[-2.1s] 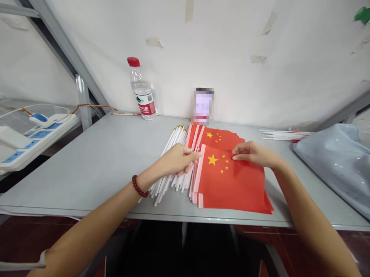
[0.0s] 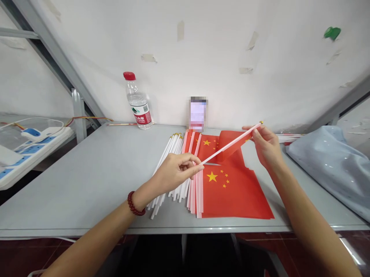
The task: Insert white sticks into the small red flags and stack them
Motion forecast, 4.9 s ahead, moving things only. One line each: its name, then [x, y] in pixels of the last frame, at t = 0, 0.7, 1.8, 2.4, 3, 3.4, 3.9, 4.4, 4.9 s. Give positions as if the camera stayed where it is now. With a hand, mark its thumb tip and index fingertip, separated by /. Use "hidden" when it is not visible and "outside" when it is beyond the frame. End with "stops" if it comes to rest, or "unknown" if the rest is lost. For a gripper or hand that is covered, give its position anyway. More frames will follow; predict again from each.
small red flag with yellow stars: [232, 144] [239, 180] [276, 225] [227, 201] [237, 193] stops
small red flag with yellow stars: [210, 145] [210, 145] [210, 145] [210, 145] [210, 145] [210, 145] [210, 145] [211, 142] [221, 145]
white stick with gold tip: [230, 144] [218, 157] [160, 171] hidden hidden hidden hidden hidden hidden
white stick with gold tip: hidden hidden hidden hidden hidden hidden [198, 155] [189, 143] [214, 146]
left hand: [203, 166]/[201, 167] [209, 188]/[210, 161] [172, 152]/[175, 147] [204, 178]/[212, 169] [191, 168]/[188, 174] [196, 169]/[195, 178] [189, 175]/[191, 178] [184, 154]/[183, 159] [197, 164]/[195, 168]
right hand: [254, 129]/[250, 128] [225, 147]/[225, 153] [231, 191]/[232, 187] [214, 167]/[216, 169] [230, 175]/[235, 174] [231, 174]/[234, 174] [231, 175]/[235, 174] [228, 172]/[233, 172] [229, 146]/[233, 131]

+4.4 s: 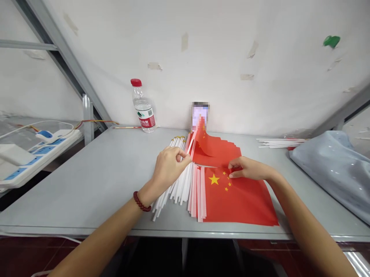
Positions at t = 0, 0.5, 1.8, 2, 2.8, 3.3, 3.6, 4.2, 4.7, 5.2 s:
small red flag with yellow stars: [213, 146] [223, 148] [226, 197] [233, 215] [244, 223] [216, 205] [216, 182] [236, 196] stops
small red flag with yellow stars: hidden [217, 152] [217, 152] [217, 152] [217, 152] [217, 152] [217, 152] [217, 152] [224, 154] [248, 153]
white stick with gold tip: [191, 146] [216, 150] [213, 169] [208, 177] [167, 172] hidden hidden hidden hidden hidden
white stick with gold tip: hidden hidden hidden hidden hidden hidden hidden [192, 157] [214, 152] [232, 146]
left hand: [186, 157]/[186, 162] [199, 168]/[197, 172] [212, 209]/[219, 177] [212, 185]/[216, 180] [178, 158]/[181, 158] [207, 183]/[200, 185] [205, 172]/[189, 180] [188, 171]/[185, 175] [199, 166]/[196, 170] [200, 164]/[202, 162]
right hand: [230, 176]/[235, 176] [231, 150]/[235, 135] [214, 164]/[214, 145] [209, 185]/[206, 152] [213, 197]/[200, 161] [208, 170]/[207, 153] [221, 166]/[220, 162] [225, 171]/[228, 175] [230, 151]/[229, 141] [262, 131]/[264, 139]

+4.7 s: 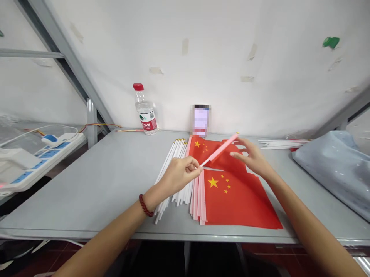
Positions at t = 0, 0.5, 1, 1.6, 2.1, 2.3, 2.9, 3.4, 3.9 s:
small red flag with yellow stars: [225, 156] [249, 155] [233, 176] [281, 245] [270, 240] [251, 226] [232, 198] [243, 201] [211, 208]
white stick with gold tip: [215, 154] [233, 147] [229, 152] [189, 175] [161, 177] [161, 177] hidden hidden hidden
left hand: [201, 168]/[198, 172] [201, 166]/[203, 164] [216, 204]/[214, 169] [183, 144]/[180, 160] [177, 154]/[174, 151] [175, 155]/[174, 153] [208, 171]/[207, 178] [190, 166]/[181, 171] [188, 163]/[183, 169]
right hand: [231, 152]/[230, 142] [263, 132]/[265, 140] [229, 157]/[233, 164] [256, 272]/[250, 246] [248, 250]/[243, 236] [223, 200]/[229, 200] [216, 172]/[217, 173] [227, 178]/[228, 182] [226, 173]/[227, 175]

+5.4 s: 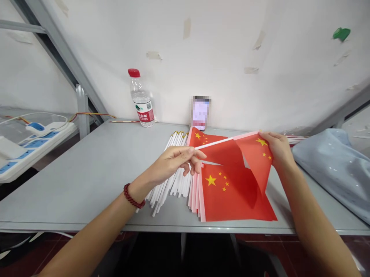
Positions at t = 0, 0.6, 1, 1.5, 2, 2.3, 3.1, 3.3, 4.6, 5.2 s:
small red flag with yellow stars: [254, 158] [248, 167] [243, 189] [262, 216] [265, 217] [257, 211] [235, 194] [235, 196] [236, 197] [237, 199]
small red flag with yellow stars: [205, 140] [205, 140] [205, 140] [205, 140] [205, 140] [205, 140] [205, 140] [205, 140] [217, 147] [218, 147]
white stick with gold tip: [224, 141] [215, 155] [217, 162] [217, 187] [163, 168] [162, 170] hidden hidden hidden hidden
left hand: [197, 153]/[206, 162] [198, 198]/[213, 174] [212, 198]/[221, 174] [212, 174]/[215, 168] [175, 154]/[178, 155] [175, 155]/[176, 155] [205, 173]/[192, 188] [191, 159]/[184, 167] [187, 160]/[185, 165] [188, 159]/[185, 164]
right hand: [258, 134]/[259, 139] [239, 140]/[241, 147] [223, 153]/[228, 161] [217, 187]/[226, 192] [223, 187]/[227, 189] [218, 178]/[222, 183] [231, 172]/[228, 170] [232, 173]/[228, 172] [225, 180]/[221, 170] [223, 181]/[231, 178]

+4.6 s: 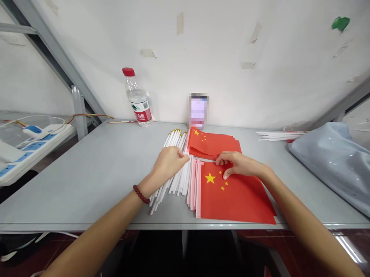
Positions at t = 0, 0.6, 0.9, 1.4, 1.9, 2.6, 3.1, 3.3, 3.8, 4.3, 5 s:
small red flag with yellow stars: [213, 144] [213, 144] [212, 143] [211, 137] [235, 142] [261, 160] [259, 200] [263, 212] [283, 214] [251, 201] [233, 186]
white stick with gold tip: [187, 152] [188, 152] [188, 152] [197, 142] [221, 146] [228, 161] [218, 172] [210, 178] [160, 167] hidden hidden
left hand: [185, 158]/[183, 163] [185, 157]/[183, 162] [186, 157]/[183, 162] [193, 153]/[190, 158] [200, 161]/[200, 161] [213, 199]/[214, 182] [216, 193]/[220, 164] [207, 167]/[209, 164] [173, 148]/[174, 150] [193, 155]/[192, 159] [188, 157]/[184, 160]
right hand: [223, 177]/[219, 168] [221, 178]/[229, 175] [220, 171]/[225, 171] [218, 158]/[218, 148] [252, 126]/[250, 129] [249, 133]/[253, 141] [219, 168]/[230, 172] [219, 189]/[234, 187] [227, 199]/[240, 195] [213, 167]/[219, 173] [229, 168]/[232, 172]

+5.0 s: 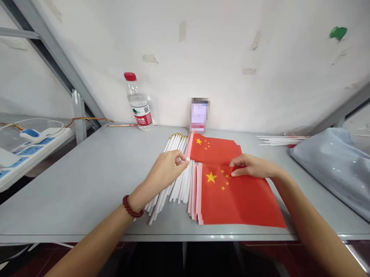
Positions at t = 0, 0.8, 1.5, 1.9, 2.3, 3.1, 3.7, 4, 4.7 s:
small red flag with yellow stars: [216, 150] [216, 151] [253, 149] [263, 158] [246, 183] [256, 199] [250, 195] [257, 217] [265, 230]
white stick with gold tip: hidden [189, 159] [232, 145] [231, 148] [224, 161] [219, 185] [219, 167] [216, 180] [162, 175]
left hand: [189, 163]/[185, 166] [188, 165]/[184, 172] [204, 166]/[206, 167] [203, 168]/[212, 159] [219, 194]/[210, 193] [217, 185]/[215, 176] [219, 213]/[224, 186] [222, 203]/[224, 175] [172, 160]/[176, 159]
right hand: [232, 175]/[235, 178] [230, 177]/[232, 179] [270, 127]/[267, 135] [265, 129]/[268, 139] [227, 153]/[230, 161] [220, 166]/[235, 170] [222, 155]/[231, 165] [217, 178]/[231, 184] [220, 199]/[237, 196]

